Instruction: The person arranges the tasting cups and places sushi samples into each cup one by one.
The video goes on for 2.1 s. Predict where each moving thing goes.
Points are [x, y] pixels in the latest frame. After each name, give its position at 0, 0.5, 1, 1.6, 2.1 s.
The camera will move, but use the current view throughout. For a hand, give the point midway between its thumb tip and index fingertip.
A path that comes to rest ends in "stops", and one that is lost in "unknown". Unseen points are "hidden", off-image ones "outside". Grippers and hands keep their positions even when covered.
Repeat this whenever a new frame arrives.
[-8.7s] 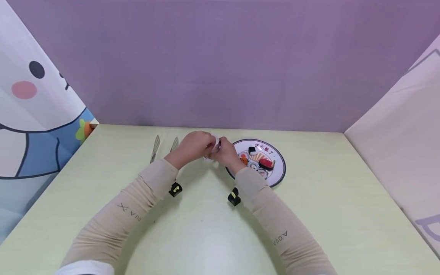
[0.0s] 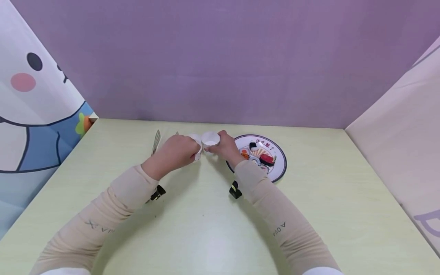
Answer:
white patterned paper cup: [195, 151] [196, 156] [193, 160] stops
left hand: [190, 154] [191, 160] [189, 162] [193, 154] [200, 146]

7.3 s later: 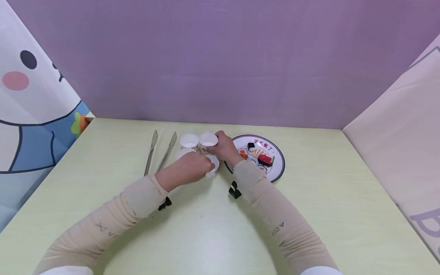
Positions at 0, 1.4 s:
left hand: [204, 169] [200, 148]

